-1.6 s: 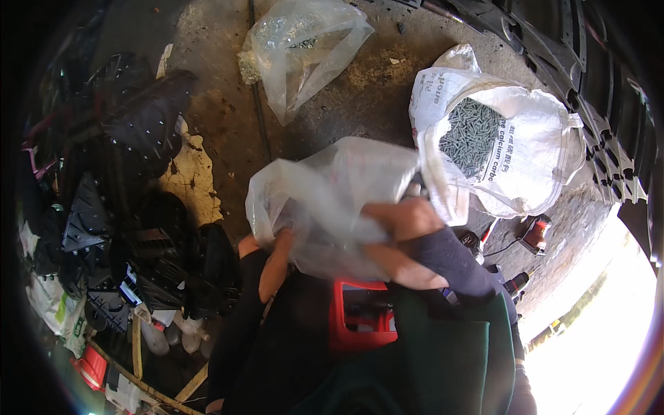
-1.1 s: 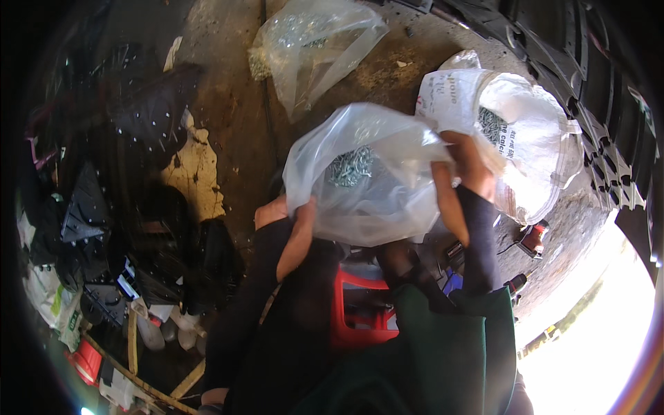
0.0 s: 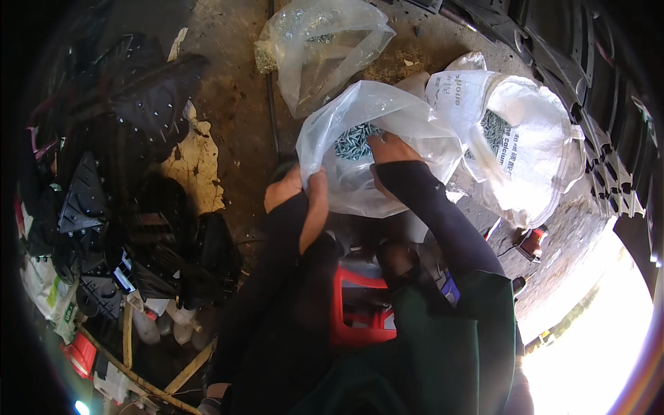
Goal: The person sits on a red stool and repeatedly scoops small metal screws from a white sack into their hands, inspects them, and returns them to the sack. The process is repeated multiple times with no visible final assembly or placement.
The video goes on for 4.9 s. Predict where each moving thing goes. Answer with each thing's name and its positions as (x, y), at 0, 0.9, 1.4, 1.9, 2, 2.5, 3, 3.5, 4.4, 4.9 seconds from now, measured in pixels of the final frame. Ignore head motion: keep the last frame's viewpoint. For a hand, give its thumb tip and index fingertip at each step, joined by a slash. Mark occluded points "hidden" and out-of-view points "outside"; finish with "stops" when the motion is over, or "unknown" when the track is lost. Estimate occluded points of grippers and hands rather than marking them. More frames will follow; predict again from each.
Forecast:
translucent plastic bag of screws: (371, 148) (378, 131) stops
handful of metal screws: hidden (374, 166) (382, 164) (391, 192) (390, 189) (371, 169) (370, 167) (367, 205) (383, 163) (385, 165)
left hand: (317, 173)/(315, 169) (308, 78)/(323, 72) (342, 125)/(351, 93) (382, 141)/(418, 147) (378, 146)/(413, 148) (364, 138)/(407, 135) (358, 134)/(400, 129) (348, 169)/(384, 168) (342, 160)/(385, 172) (309, 153)/(378, 169)
right hand: (370, 166)/(365, 142) (385, 149)/(367, 148) (402, 145)/(376, 141) (460, 163)/(386, 169) (470, 164)/(391, 171) (504, 170)/(401, 173) (480, 172)/(430, 167) (413, 136)/(357, 159) (401, 132)/(359, 137) (395, 138)/(361, 141)

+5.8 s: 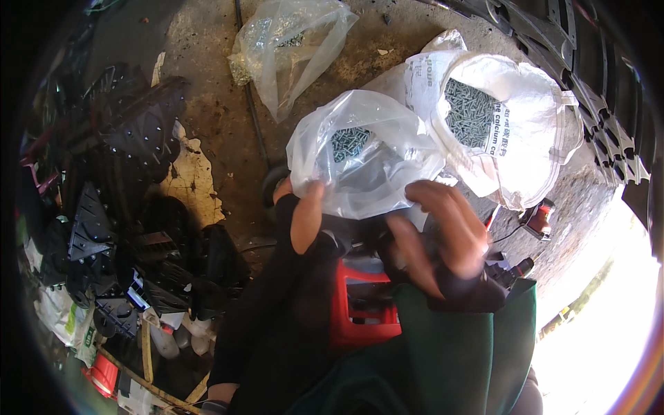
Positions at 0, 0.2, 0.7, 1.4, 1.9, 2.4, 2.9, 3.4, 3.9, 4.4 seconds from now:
translucent plastic bag of screws: (361, 156) (325, 165) (332, 175) (319, 181) (351, 155) (371, 123) (378, 145) (370, 151) (352, 137) (352, 137)
handful of metal screws: hidden hidden hidden hidden hidden hidden hidden (359, 153) (383, 163) (380, 191)
left hand: (322, 183)/(316, 172) (286, 195)/(287, 187) (298, 194)/(288, 182) (287, 196)/(280, 185) (299, 179)/(292, 172) (329, 161)/(314, 157) (327, 175)/(322, 165) (302, 174)/(297, 170) (341, 194)/(338, 143) (332, 139)/(378, 138)
right hand: (396, 229)/(419, 174) (396, 195)/(417, 161) (374, 195)/(385, 171) (375, 202)/(376, 183) (409, 172)/(424, 149) (368, 186)/(358, 169) (347, 139)/(345, 133) (352, 147)/(345, 140) (406, 139)/(373, 137) (484, 131)/(379, 154)

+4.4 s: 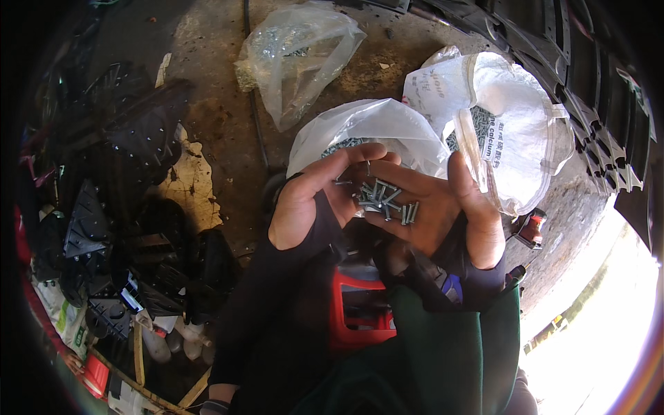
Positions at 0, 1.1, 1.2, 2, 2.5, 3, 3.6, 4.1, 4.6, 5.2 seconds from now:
translucent plastic bag of screws: (365, 140) (365, 140) (365, 140) (365, 140) (365, 140) (356, 168) (338, 189) (307, 190) (315, 187) (352, 174)
handful of metal screws: (382, 199) (357, 178) (357, 178) (393, 224) (549, 219) hidden hidden hidden hidden hidden
left hand: (339, 149)/(380, 150) (334, 148)/(373, 144) (332, 146)/(373, 143) (396, 255)/(416, 186) (367, 168)/(341, 106) (308, 170)/(307, 158) (320, 200)/(317, 192) (267, 190)/(266, 184) (261, 175)/(266, 174) (286, 181)/(291, 186)
right hand: (480, 145)/(381, 164) (511, 149)/(405, 163) (509, 151)/(400, 161) (440, 173)/(377, 174) (569, 194)/(555, 190) (389, 169)/(399, 107) (389, 173)/(390, 140) (333, 202)/(336, 149) (375, 229)/(380, 172) (387, 197)/(389, 174)

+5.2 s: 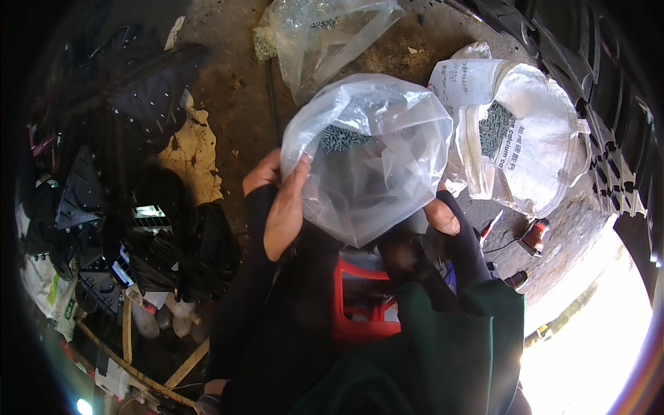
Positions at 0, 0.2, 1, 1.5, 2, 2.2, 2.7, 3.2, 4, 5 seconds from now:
translucent plastic bag of screws: (368, 158) (359, 155) (366, 154) (383, 145) (381, 148) (386, 149) stops
handful of metal screws: hidden hidden hidden hidden hidden hidden (386, 165) (390, 191) (377, 166) (375, 165)
left hand: (300, 157)/(305, 163) (290, 155)/(296, 158) (298, 156)/(293, 155) (316, 158)/(313, 154) (313, 152)/(311, 147) (315, 153)/(311, 144) (347, 185)/(342, 145) (375, 143)/(413, 153) (340, 127)/(389, 131) (320, 120)/(400, 137)
right hand: (402, 186)/(406, 162) (389, 192)/(388, 162) (463, 167)/(460, 148) (342, 155)/(344, 142) (334, 144)/(337, 138) (338, 136)/(336, 127) (389, 165)/(380, 153) (424, 208)/(401, 175) (475, 166)/(419, 142) (378, 200)/(376, 180)

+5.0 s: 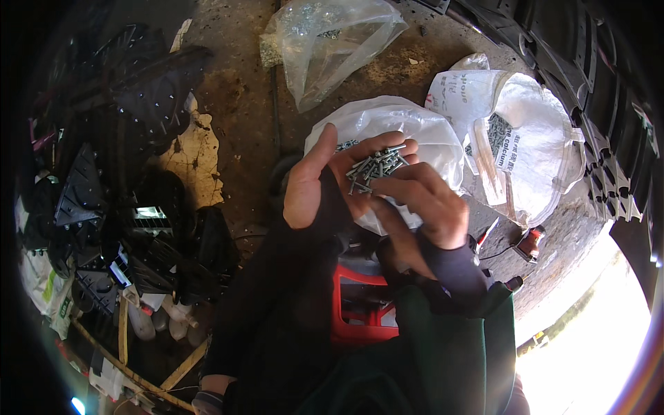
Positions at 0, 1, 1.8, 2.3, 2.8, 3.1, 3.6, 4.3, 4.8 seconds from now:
translucent plastic bag of screws: (386, 147) (386, 147) (386, 147) (383, 161) (381, 160) (383, 157) (385, 149) stops
handful of metal screws: (376, 168) (374, 184) hidden hidden hidden hidden hidden hidden hidden
handful of metal screws: hidden hidden hidden hidden hidden hidden (403, 181) (386, 193) (382, 179)
left hand: (324, 124)/(400, 142) (355, 154)/(391, 155) (346, 108)/(353, 81) (321, 157)/(318, 150) (322, 160)/(319, 150) (318, 153)/(311, 142) (381, 185)/(385, 158) (367, 154)/(415, 157) (362, 142)/(411, 139)
right hand: (378, 201)/(377, 182) (430, 175)/(421, 168) (376, 197)/(375, 164) (342, 158)/(348, 142) (323, 146)/(322, 134) (347, 147)/(343, 139) (417, 178)/(398, 164) (485, 184)/(402, 188) (505, 178)/(396, 177)

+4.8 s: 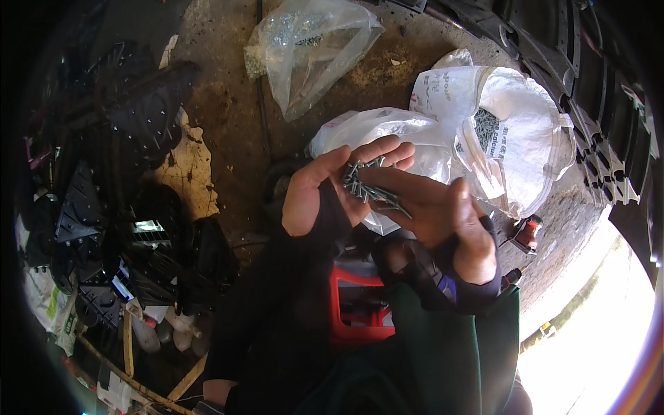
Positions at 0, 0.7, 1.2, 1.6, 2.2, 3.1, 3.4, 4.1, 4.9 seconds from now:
handful of metal screws: (366, 185) (368, 177) (360, 183) (367, 197) (380, 182) (377, 208) (368, 198) (364, 201) (383, 182)
left hand: (345, 150)/(394, 144) (350, 145)/(397, 138) (346, 151)/(393, 146) (351, 151)/(377, 149) (377, 151)/(395, 162) (383, 184)/(408, 189) (362, 179)/(398, 174) (342, 181)/(370, 169) (340, 170)/(382, 169)
right hand: (485, 175)/(380, 182) (455, 174)/(421, 169) (389, 195)/(375, 177) (386, 180)/(376, 167) (405, 173)/(399, 165) (370, 106)/(362, 98) (404, 98)/(392, 74) (393, 144)/(353, 155) (390, 147)/(359, 158)

